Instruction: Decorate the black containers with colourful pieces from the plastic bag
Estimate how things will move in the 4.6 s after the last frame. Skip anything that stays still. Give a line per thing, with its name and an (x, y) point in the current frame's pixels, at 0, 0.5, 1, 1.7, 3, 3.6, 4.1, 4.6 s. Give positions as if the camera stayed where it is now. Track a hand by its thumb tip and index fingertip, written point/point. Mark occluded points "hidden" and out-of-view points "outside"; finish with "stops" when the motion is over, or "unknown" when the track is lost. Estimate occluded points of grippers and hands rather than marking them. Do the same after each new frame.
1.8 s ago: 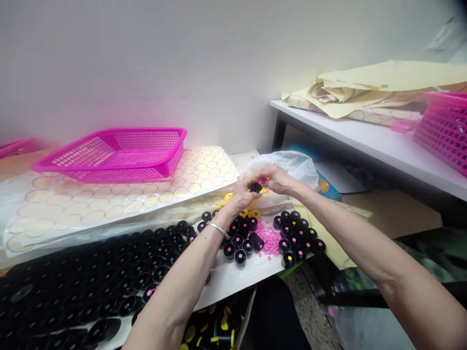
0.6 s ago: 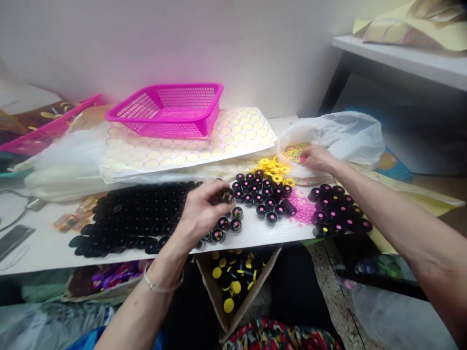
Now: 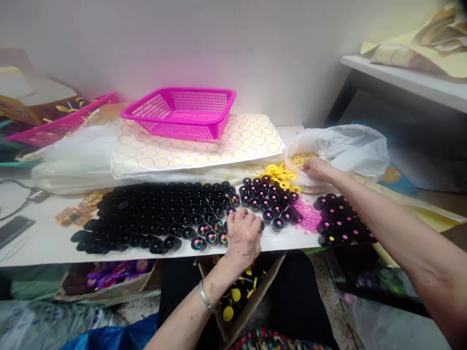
round black container: hidden (231, 191) (231, 188) (262, 160) (305, 157) (299, 161) (294, 161) (270, 215)
small pink scoop: (309, 163) (308, 161) (306, 159) (309, 160) (316, 153) (305, 157) (311, 168) (311, 168)
left hand: (256, 232)/(262, 226) (246, 214)/(249, 204) (226, 193)/(233, 191) (265, 167)/(262, 160) (310, 167)/(310, 159) (303, 173)/(304, 164) (299, 172)/(298, 162) (277, 228)/(273, 205)
right hand: (310, 173)/(306, 175) (307, 171)/(306, 170) (299, 167)/(299, 165) (306, 161)/(307, 159) (317, 156)/(311, 153) (309, 157)/(305, 162) (314, 159)/(310, 160) (315, 216)/(310, 219)

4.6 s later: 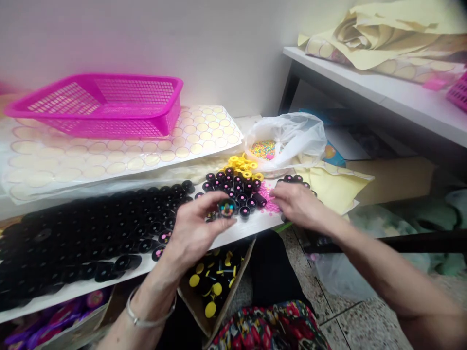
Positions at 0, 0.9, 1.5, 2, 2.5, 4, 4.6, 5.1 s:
round black container: (227, 208) (237, 284) (236, 280) (229, 278) (230, 277) (194, 303) (236, 267) (239, 270)
left hand: (236, 219)/(231, 198) (243, 303)/(238, 276) (243, 302)/(236, 274) (237, 301)/(230, 272) (237, 297)/(230, 271) (199, 326)/(191, 301) (241, 282)/(236, 259) (243, 283)/(244, 268)
right hand: (273, 199)/(270, 203) (264, 231)/(263, 222) (252, 237)/(260, 231) (255, 236)/(254, 239) (253, 229)/(252, 233) (258, 219)/(258, 220) (253, 233)/(251, 236) (242, 276)/(238, 280)

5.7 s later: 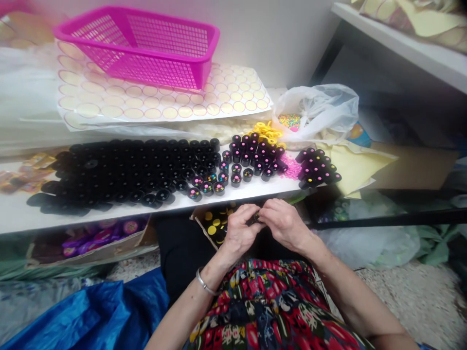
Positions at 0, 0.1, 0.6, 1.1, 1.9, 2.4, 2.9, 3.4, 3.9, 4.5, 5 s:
round black container: (255, 217) (257, 216) (257, 201) (246, 183) stops
round black container: hidden hidden hidden (214, 142) (214, 142) (215, 138) (216, 122) (235, 118) (262, 124) (260, 127) (253, 139)
small pink scoop: (294, 128) (294, 128) (294, 128) (294, 128) (290, 128) (286, 124) (286, 122) (287, 120) (269, 123) (278, 116) (291, 121)
left hand: (264, 222)/(266, 214) (266, 221)/(266, 213) (259, 211)/(256, 196) (231, 187)/(229, 181) (214, 146)/(215, 143) (211, 144)/(212, 145) (218, 131)/(220, 126) (242, 129)/(236, 118) (265, 137)/(269, 125) (265, 141)/(265, 128) (256, 155)/(251, 141)
right hand: (262, 217)/(260, 222) (263, 215)/(259, 217) (256, 205)/(256, 198) (247, 192)/(248, 180) (293, 127)/(292, 129) (285, 129)/(285, 130) (289, 126)/(287, 127) (287, 119)/(285, 120) (273, 120)/(268, 126) (281, 113)/(278, 117) (292, 121)/(290, 124)

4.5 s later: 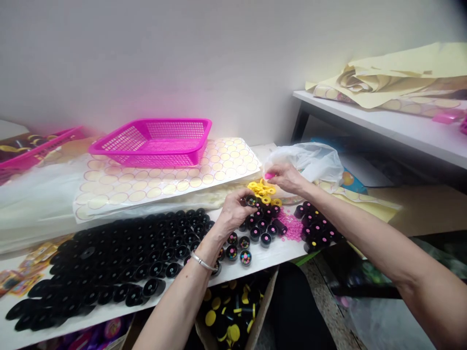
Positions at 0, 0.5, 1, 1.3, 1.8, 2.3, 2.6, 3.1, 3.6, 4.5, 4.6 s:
round black container: (250, 201) (240, 225) (266, 293) (269, 304) (265, 309) (262, 309) (262, 307) (266, 303) (266, 299) (258, 307) (257, 308)
small pink scoop: (269, 176) (283, 179) (287, 181) stops
left hand: (258, 210)/(257, 197) (248, 235)/(242, 219) (278, 306)/(271, 284) (281, 316)/(274, 291) (277, 321)/(269, 294) (274, 324)/(265, 294) (274, 319)/(265, 290) (276, 317)/(269, 290) (276, 312)/(268, 282) (267, 315)/(274, 302) (266, 313)/(272, 299)
right hand: (270, 179)/(269, 181) (281, 183)/(280, 185) (290, 251)/(287, 250) (286, 251)/(284, 249) (278, 256)/(280, 258) (280, 267)/(272, 263) (278, 257)/(275, 265) (278, 252)/(275, 258) (281, 254)/(278, 264) (269, 306)/(262, 313) (268, 307)/(262, 315)

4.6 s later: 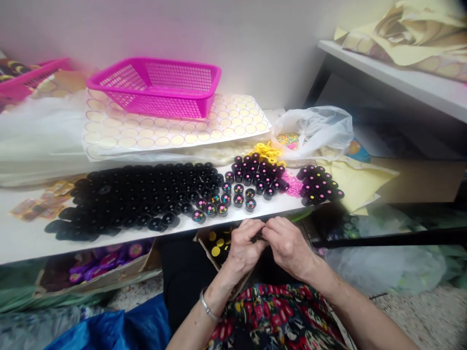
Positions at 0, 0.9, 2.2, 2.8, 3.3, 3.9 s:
round black container: (258, 234) (232, 175) (230, 158) (231, 159) (223, 159) (223, 159)
stacked black containers: (282, 185) (282, 185) (281, 179) (280, 177) (284, 171) (248, 181)
left hand: (264, 240)/(270, 230) (239, 188)/(233, 173) (226, 168)/(229, 165) (229, 166)/(227, 166) (231, 162)/(231, 157) (246, 188)/(250, 177)
right hand: (268, 233)/(261, 240) (282, 209)/(279, 206) (287, 188)/(283, 184) (283, 184)/(278, 177) (289, 175)/(287, 170) (247, 191)/(246, 180)

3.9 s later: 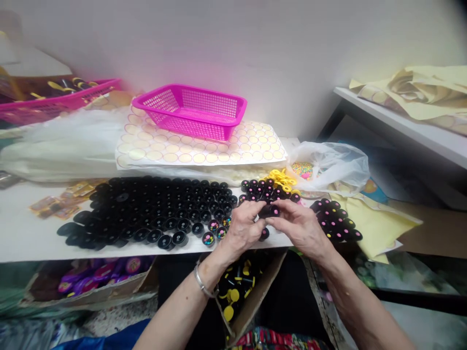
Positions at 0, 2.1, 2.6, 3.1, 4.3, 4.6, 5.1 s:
round black container: (179, 237) hidden (190, 218) (194, 223) (291, 170) (294, 176) (292, 178)
small pink scoop: (306, 175) hidden hidden (301, 169) (308, 159) (300, 174) (304, 195)
left hand: (266, 216)/(271, 206) (201, 230)/(202, 222) (199, 228)/(192, 221) (196, 225)/(186, 216) (292, 182)/(294, 171) (295, 188)/(297, 177) (297, 189)/(297, 182)

